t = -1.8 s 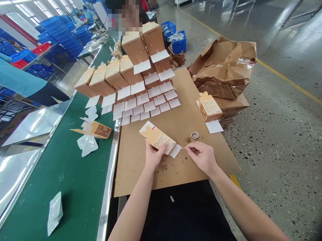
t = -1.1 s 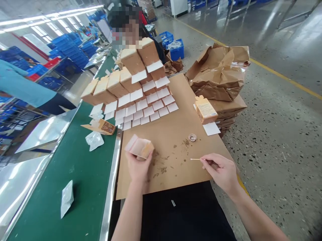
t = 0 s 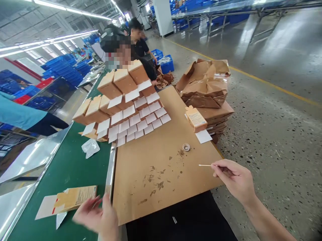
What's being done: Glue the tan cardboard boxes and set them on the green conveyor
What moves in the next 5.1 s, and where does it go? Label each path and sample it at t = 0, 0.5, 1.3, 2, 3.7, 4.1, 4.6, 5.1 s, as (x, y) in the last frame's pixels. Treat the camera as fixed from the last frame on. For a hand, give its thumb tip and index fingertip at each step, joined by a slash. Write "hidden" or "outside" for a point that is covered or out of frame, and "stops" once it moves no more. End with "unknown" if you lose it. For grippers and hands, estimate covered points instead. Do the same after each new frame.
tan cardboard box: (196, 119) (200, 118) (147, 153) (151, 155) (85, 173) stops
thin glue swab: (205, 165) (240, 176) (189, 147) (174, 161) (189, 148) stops
left hand: (109, 189)/(85, 201) (207, 117)/(195, 113) (152, 153)/(144, 153) (162, 162)/(148, 155) (96, 203)/(57, 224) (118, 183)/(101, 185) (87, 138)/(98, 136) (98, 128)/(110, 125)
right hand: (212, 163)/(209, 169) (250, 177)/(243, 181) (189, 145)/(190, 149) (177, 158)/(176, 164) (191, 148)/(192, 152) (185, 150)/(187, 151) (172, 103)/(174, 104) (160, 98)/(158, 103)

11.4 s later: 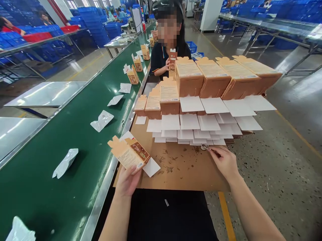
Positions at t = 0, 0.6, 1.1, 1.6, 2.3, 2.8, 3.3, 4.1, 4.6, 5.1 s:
thin glue swab: (207, 149) (171, 161) (166, 162) (180, 168) (178, 168) (191, 168) (194, 168) (204, 150) (164, 167) (179, 170)
tan cardboard box: (132, 154) (134, 150) (138, 151) (149, 158) (87, 158) (114, 110) stops
tan cardboard box: (153, 102) (153, 102) (153, 102) (153, 102) (153, 102) (153, 102) (152, 102) (139, 151) (140, 152) (147, 161)
left hand: (137, 161)/(133, 149) (145, 156)/(135, 149) (151, 159)/(137, 150) (158, 165)/(144, 159) (106, 157)/(86, 163) (105, 161)/(88, 163) (151, 101)/(149, 105) (147, 159)/(137, 152) (150, 162)/(138, 153) (156, 167)/(138, 164)
right hand: (209, 147)/(206, 149) (177, 160)/(173, 164) (168, 160)/(165, 165) (185, 165)/(182, 170) (182, 168)/(180, 172) (198, 168)/(196, 172) (203, 169)/(201, 174) (206, 151)/(203, 152) (164, 165)/(161, 172) (185, 169)/(182, 174)

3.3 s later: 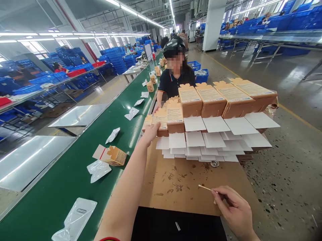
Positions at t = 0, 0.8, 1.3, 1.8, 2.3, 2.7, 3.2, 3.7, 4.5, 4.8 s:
thin glue swab: (205, 188) (215, 168) (174, 186) (189, 190) (194, 190) (192, 184) (203, 187) (212, 181) (203, 174) (172, 190)
tan cardboard box: (160, 122) (149, 167) (151, 169) (156, 179) (127, 178) (105, 179) (130, 136) stops
tan cardboard box: hidden hidden hidden hidden hidden hidden (162, 120) (156, 120) (152, 167) (153, 167)
left hand: (160, 120)/(158, 123) (157, 175)/(147, 168) (160, 179)/(148, 169) (166, 184)/(148, 181) (138, 182)/(117, 188) (122, 181)/(98, 183) (128, 125)/(126, 125) (155, 119)/(152, 123) (157, 174)/(150, 168) (159, 176)/(151, 168)
right hand: (214, 189)/(211, 196) (216, 169)/(213, 170) (173, 183)/(170, 190) (195, 188)/(191, 194) (199, 191)/(196, 196) (196, 184)/(194, 190) (214, 189)/(211, 195) (223, 185)/(220, 190) (209, 175)/(204, 176) (173, 188)/(171, 195)

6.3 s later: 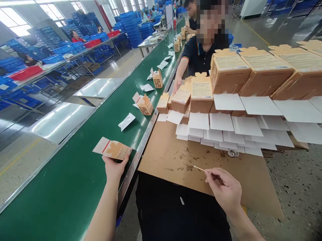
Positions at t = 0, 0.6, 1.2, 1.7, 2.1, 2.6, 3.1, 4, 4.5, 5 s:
thin glue swab: (200, 169) (215, 168) (240, 158) (219, 158) (183, 158) (204, 165) (208, 166) (234, 171) (245, 158) (242, 153)
tan cardboard box: (116, 150) (161, 85) stops
tan cardboard box: (181, 98) (181, 98) (161, 100) (166, 141) (167, 141) (175, 148) (120, 146) (154, 109) stops
tan cardboard box: hidden hidden hidden (174, 99) (174, 99) (174, 99) (174, 99) (174, 99) (174, 100) (163, 111)
left hand: (128, 154)/(110, 155) (132, 135)/(124, 132) (155, 110)/(156, 109) (171, 150)/(163, 143) (174, 152)/(165, 144) (178, 158)/(168, 148) (132, 152)/(117, 150) (174, 103)/(171, 109) (174, 107)/(173, 114) (166, 118)/(165, 117)
right hand: (206, 170)/(203, 175) (224, 171)/(220, 176) (247, 161)/(240, 164) (224, 161)/(219, 162) (186, 158)/(182, 162) (210, 167)/(205, 171) (214, 168)/(211, 173) (244, 175)/(238, 181) (253, 161)/(248, 166) (248, 154)/(242, 157)

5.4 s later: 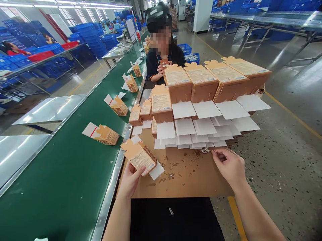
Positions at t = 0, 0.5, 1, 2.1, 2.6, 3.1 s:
thin glue swab: (209, 151) (192, 162) (167, 172) (190, 171) (192, 166) (203, 165)
tan cardboard box: (139, 157) (143, 157) (143, 161) (100, 171) (84, 161) (84, 161)
left hand: (145, 164)/(139, 156) (151, 165)/(141, 158) (155, 170)/(142, 159) (124, 169)/(106, 173) (105, 173)/(75, 177) (157, 114)/(154, 118)
right hand: (213, 150)/(210, 153) (198, 163)/(194, 165) (170, 171)/(167, 177) (197, 172)/(195, 178) (197, 167)/(195, 172) (211, 166)/(208, 171)

